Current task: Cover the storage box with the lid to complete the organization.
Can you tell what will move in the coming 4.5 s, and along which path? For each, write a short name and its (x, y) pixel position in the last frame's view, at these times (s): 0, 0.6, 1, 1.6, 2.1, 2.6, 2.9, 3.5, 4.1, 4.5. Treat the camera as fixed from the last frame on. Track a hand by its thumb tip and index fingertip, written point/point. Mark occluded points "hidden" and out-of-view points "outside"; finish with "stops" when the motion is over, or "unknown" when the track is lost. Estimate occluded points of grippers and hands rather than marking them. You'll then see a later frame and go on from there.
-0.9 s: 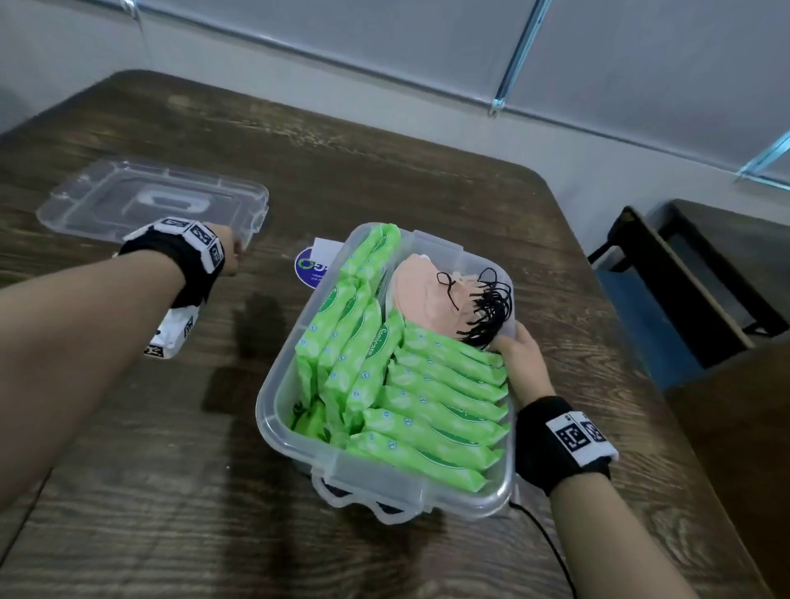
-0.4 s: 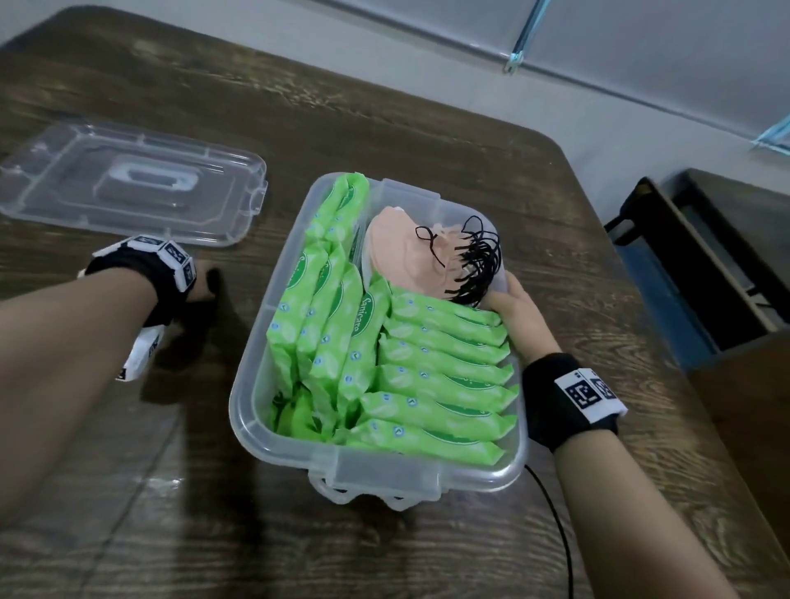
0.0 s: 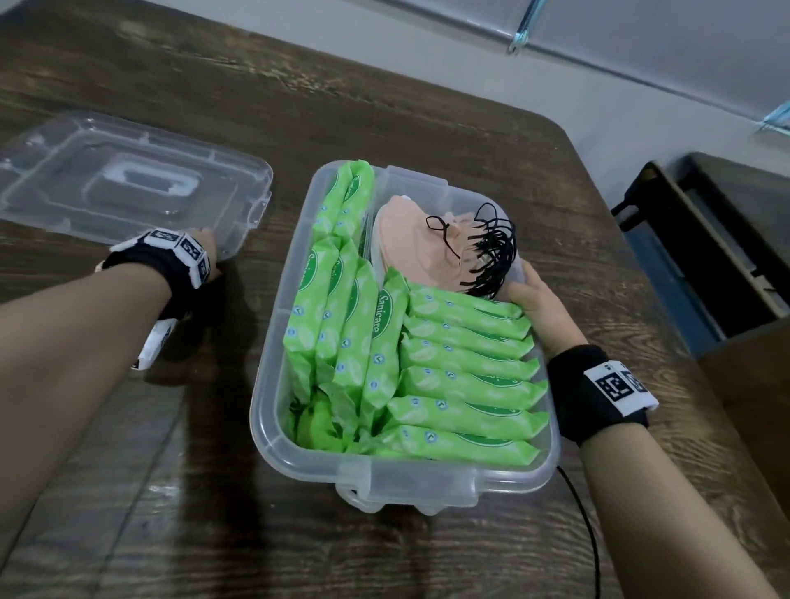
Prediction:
clear plastic lid with handle: (133, 183) outside outside (439, 482) (385, 434) (393, 461) (391, 460) (356, 415) (340, 331) (355, 359)
clear storage box with green packets and masks: (405, 336) (389, 410) (387, 513) (387, 513) (387, 513) (384, 513) (383, 513) (357, 485) (345, 386) (350, 403)
left hand: (219, 266)/(206, 241) outside unknown
right hand: (495, 298)/(485, 259) (468, 351)/(462, 310) (708, 366)/(589, 298) (549, 399)/(554, 426) (482, 388)/(493, 335) (500, 411)/(496, 422) (493, 420)/(480, 440) (452, 440)/(416, 456) (523, 314)/(519, 318) (524, 399)/(529, 403)

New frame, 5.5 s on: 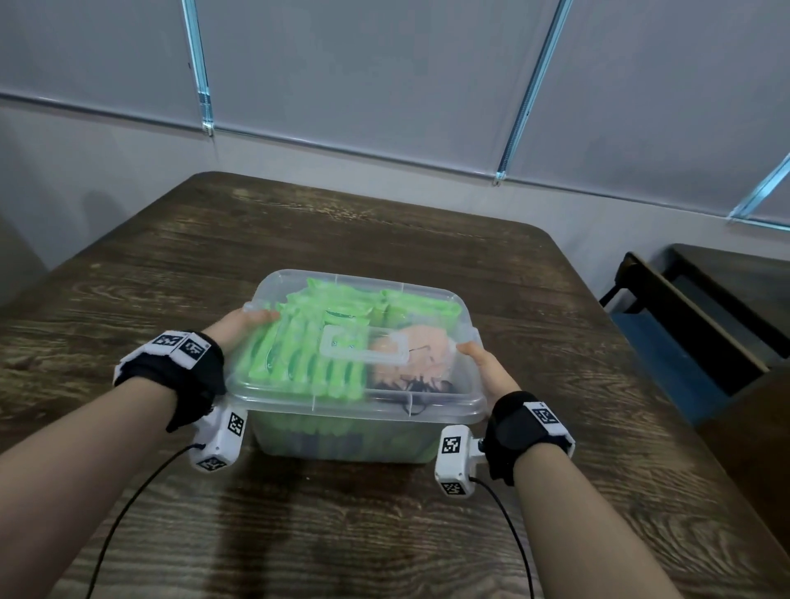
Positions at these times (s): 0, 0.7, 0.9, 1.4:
left hand: (280, 315)/(286, 323) (260, 315)/(239, 326) (258, 317)/(234, 322) (258, 319)/(235, 320)
right hand: (450, 348)/(441, 358) (455, 347)/(440, 355) (450, 341)/(444, 360) (470, 345)/(484, 349)

